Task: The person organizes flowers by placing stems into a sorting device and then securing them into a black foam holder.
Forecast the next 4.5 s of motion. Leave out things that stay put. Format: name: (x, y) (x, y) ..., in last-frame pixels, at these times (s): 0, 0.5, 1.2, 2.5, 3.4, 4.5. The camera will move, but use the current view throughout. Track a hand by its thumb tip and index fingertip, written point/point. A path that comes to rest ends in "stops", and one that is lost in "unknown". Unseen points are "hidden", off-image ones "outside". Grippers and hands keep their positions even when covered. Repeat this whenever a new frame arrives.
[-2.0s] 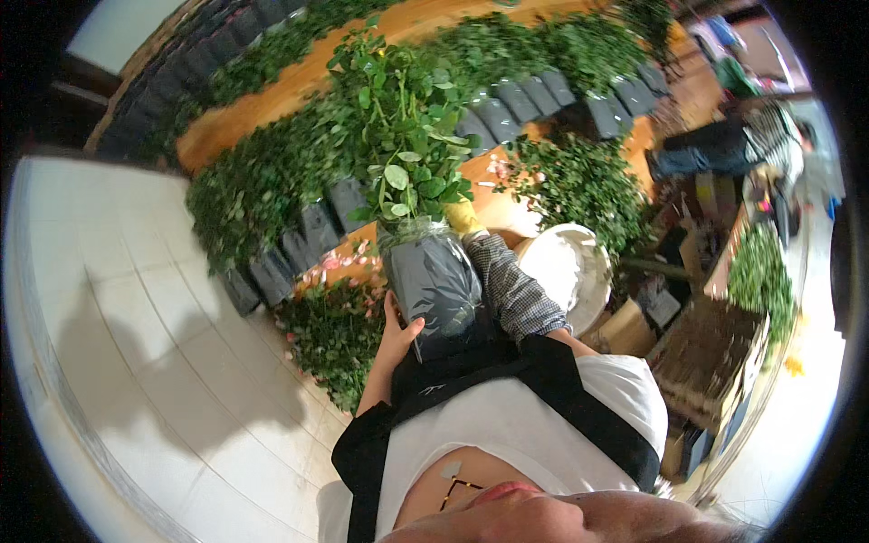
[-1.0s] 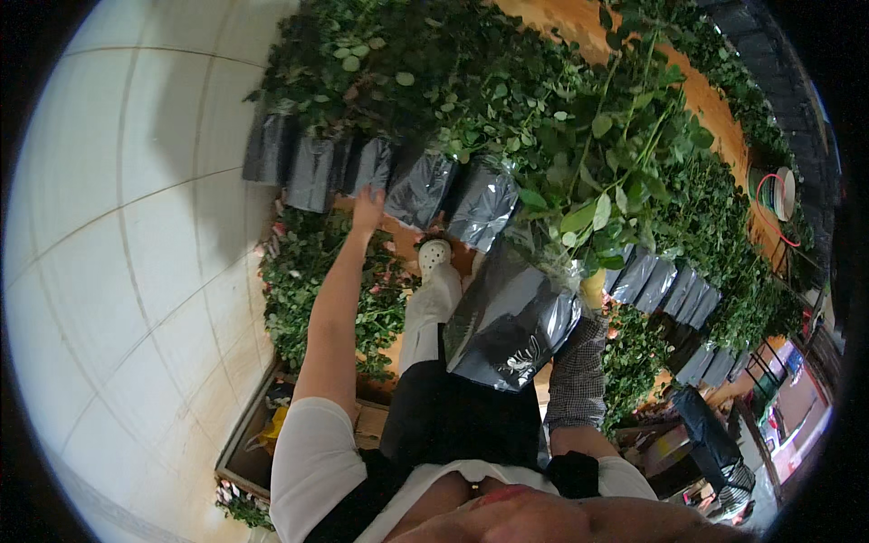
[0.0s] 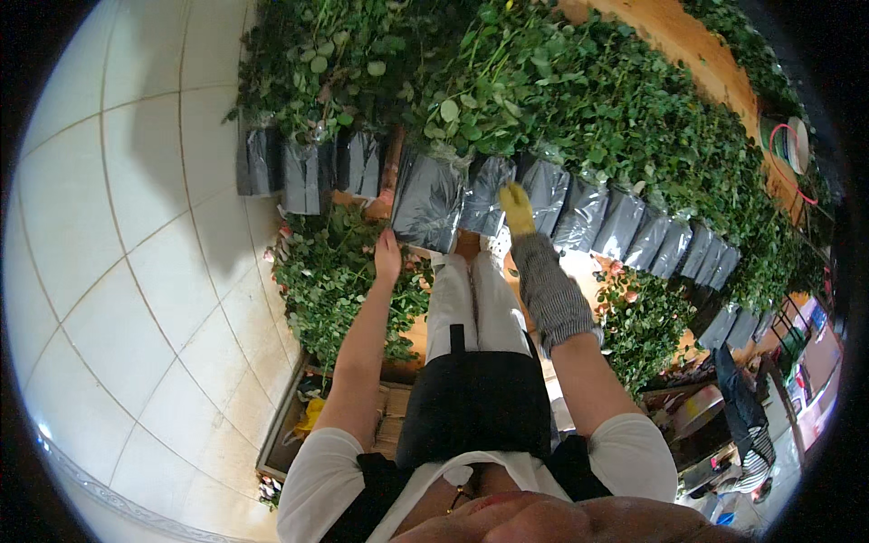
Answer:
left hand: (395, 226)/(391, 226) (409, 306)/(404, 301) (558, 442)/(554, 432) (506, 524)/(506, 517) outside outside
right hand: (505, 191)/(503, 190) (528, 385)/(525, 379) (484, 521)/(492, 519) outside outside outside

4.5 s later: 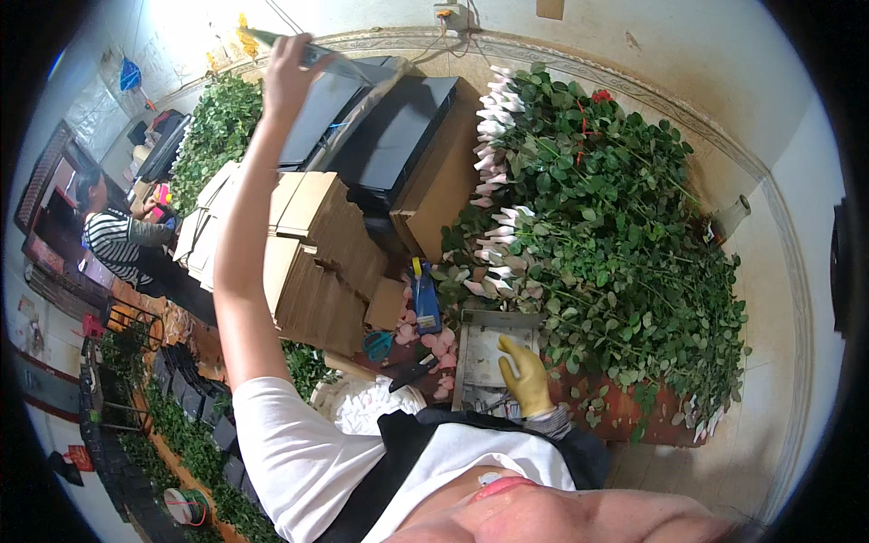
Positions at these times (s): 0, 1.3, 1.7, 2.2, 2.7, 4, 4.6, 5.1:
black corrugated wrapping sheet: (333, 75) (567, 324) (500, 356) (504, 363) (510, 363) (513, 360) (502, 357) (506, 355)
small brown cardboard piece: (386, 304) (386, 304) (386, 304) (386, 304) (386, 304) (386, 304) (389, 307) (398, 322)
left hand: (332, 60)/(310, 43) (560, 297)/(577, 262) (450, 349)/(449, 345) (492, 375)/(499, 359) (493, 383)/(501, 345) (392, 317)/(378, 301) (370, 317)/(362, 308) (411, 329)/(385, 320)
right hand: (505, 359)/(507, 337) (641, 307)/(637, 289) (543, 357)/(535, 345) (509, 371)/(509, 360) (498, 335)/(492, 308) (519, 379)/(512, 340) stops

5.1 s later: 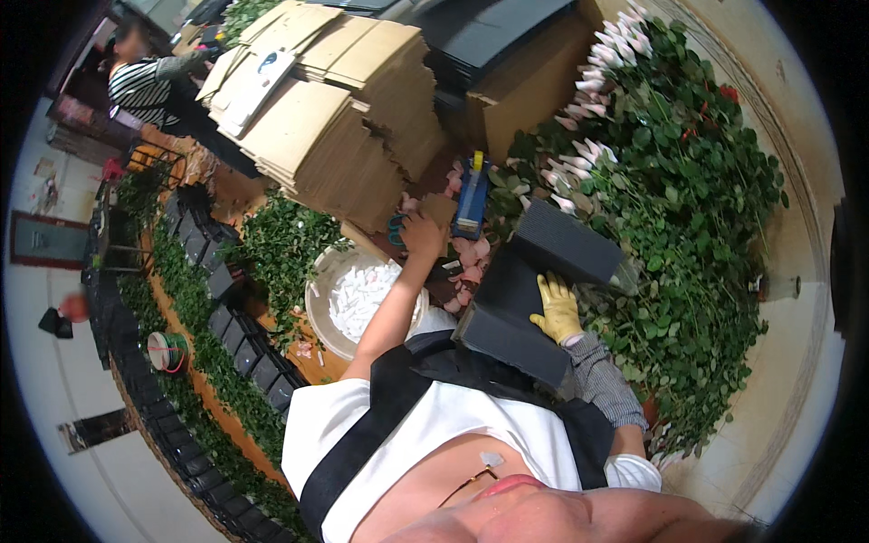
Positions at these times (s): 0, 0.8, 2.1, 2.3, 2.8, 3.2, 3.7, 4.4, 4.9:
black corrugated wrapping sheet: (532, 292) (533, 300) (520, 278) (522, 283) (529, 288) (525, 283) (524, 297) (530, 295) (533, 286)
small brown cardboard piece: (434, 213) (453, 293) (503, 269) (499, 273) (506, 280) (505, 277) (503, 290) (505, 285) (511, 275)
left hand: (446, 225)/(421, 206) (446, 276)/(449, 275) (488, 302)/(496, 279) (487, 305)/(494, 287) (486, 305)/(493, 292) (491, 301)/(497, 290) stops
right hand: (532, 317)/(543, 275) (528, 315)/(534, 278) (572, 328)/(573, 300) (655, 277)/(667, 269) (579, 323)/(610, 299) (636, 288)/(637, 284) (595, 319)/(615, 294) (602, 287)/(620, 271) (613, 296)/(617, 277)

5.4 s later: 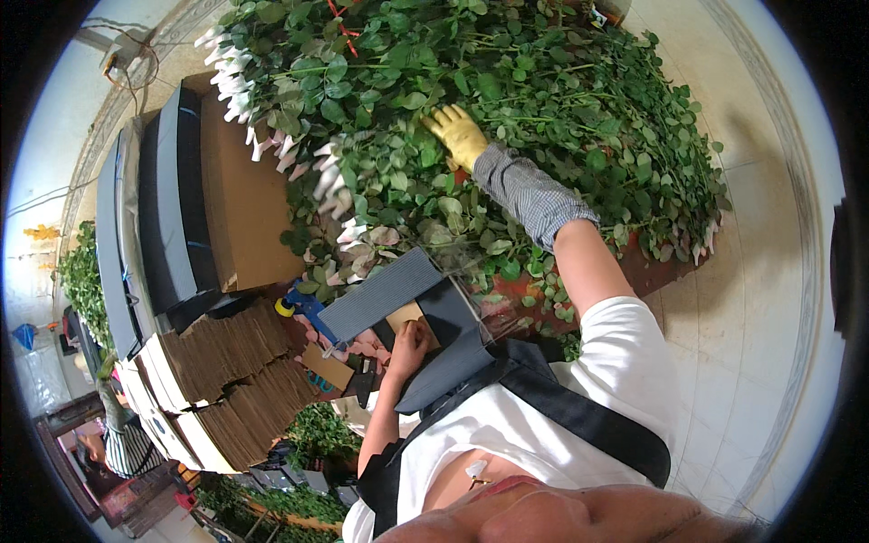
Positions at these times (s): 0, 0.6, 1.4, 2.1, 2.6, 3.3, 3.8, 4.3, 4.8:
long-stemmed pink rose: hidden (513, 119) (515, 300) (491, 308) (508, 305) hidden hidden hidden hidden
long-stemmed pink rose: hidden hidden hidden (496, 174) (496, 291) (502, 299) (505, 294) hidden hidden
long-stemmed pink rose: hidden hidden hidden hidden hidden hidden hidden (469, 108) (469, 232)
white mesh bud sleeve: hidden (425, 148) (422, 335) hidden hidden hidden hidden hidden hidden
white mesh bud sleeve: hidden hidden hidden (375, 171) (375, 310) (423, 318) hidden hidden hidden
left hand: (426, 335)/(422, 327) (428, 334)/(425, 326) (404, 312)/(420, 311) (426, 340)/(423, 327) (432, 334)/(427, 323) (424, 329)/(426, 314) stops
right hand: (454, 140)/(430, 116) (447, 98)/(445, 89) (537, 281)/(524, 277) (514, 187)/(507, 167) (531, 298)/(515, 281) (530, 299)/(521, 293) (524, 293)/(522, 276) (471, 110)/(471, 103) (552, 194)/(523, 189)

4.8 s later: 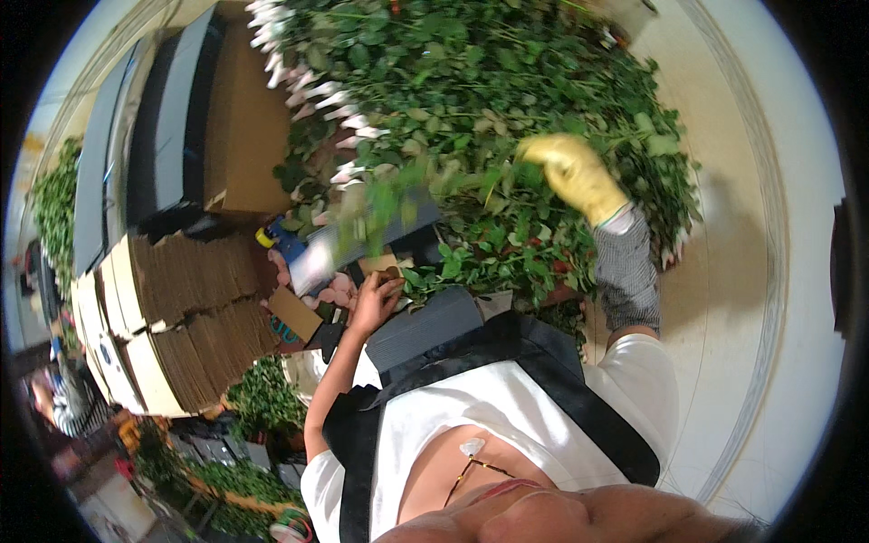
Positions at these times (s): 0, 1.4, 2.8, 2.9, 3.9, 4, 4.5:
long-stemmed pink rose: (468, 183) hidden hidden hidden (466, 238) stops
long-stemmed pink rose: hidden (472, 208) hidden hidden (460, 227) stops
long-stemmed pink rose: hidden hidden outside outside (453, 224) (439, 225) (439, 225)
white mesh bud sleeve: (314, 263) hidden hidden hidden (381, 282) stops
white mesh bud sleeve: hidden (328, 258) hidden hidden (377, 269) stops
left hand: (396, 297)/(400, 281) (400, 295)/(396, 280) (401, 290)/(388, 273) (401, 290)/(388, 273) (382, 296)/(374, 277) (360, 302)/(356, 292) (376, 310)/(379, 314)
right hand: (549, 160)/(525, 151) (513, 201)/(498, 193) outside outside (513, 240)/(508, 218) (508, 248)/(498, 223) (428, 294)/(432, 289)

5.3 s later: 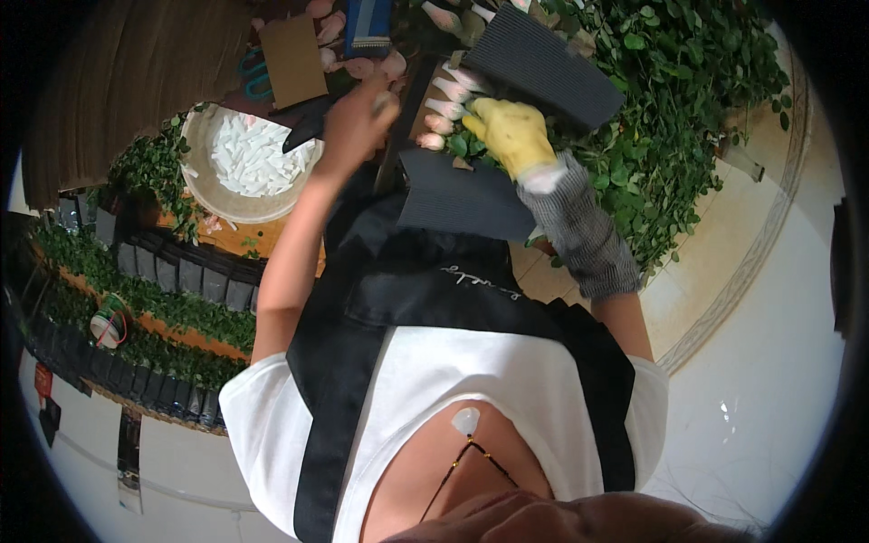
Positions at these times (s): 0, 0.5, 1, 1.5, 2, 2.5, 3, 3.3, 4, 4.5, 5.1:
long-stemmed pink rose: (527, 149) (539, 156) (539, 156) (539, 156) (539, 156) (539, 156) (531, 180) (529, 183) hidden hidden hidden
long-stemmed pink rose: (535, 137) (535, 138) (543, 153) stops
long-stemmed pink rose: (543, 124) (543, 124) (552, 131) (552, 138) (552, 147) stops
long-stemmed pink rose: (551, 114) (551, 114) (551, 114) (566, 126) (562, 121) (560, 140) stops
white mesh bud sleeve: (445, 109) (393, 94) hidden hidden hidden hidden hidden hidden hidden hidden hidden
left hand: (403, 99)/(388, 95) (373, 89)/(372, 90) (426, 87)/(421, 93) (461, 80)/(444, 81) (272, 176)/(244, 169) (436, 118)/(441, 100) (433, 130)/(427, 109) (434, 126)/(419, 109) (296, 224)/(286, 214) (326, 175)/(318, 158) (356, 148)/(358, 132)
right hand: (465, 121)/(479, 118) (472, 121)/(481, 116) (475, 104)/(488, 109) (481, 102)/(499, 99) (489, 104)/(497, 94) (458, 135)/(465, 127) (447, 134)/(455, 129) (443, 123)/(449, 122) (679, 2)/outside (742, 32)/(741, 25) (614, 12)/(616, 10)

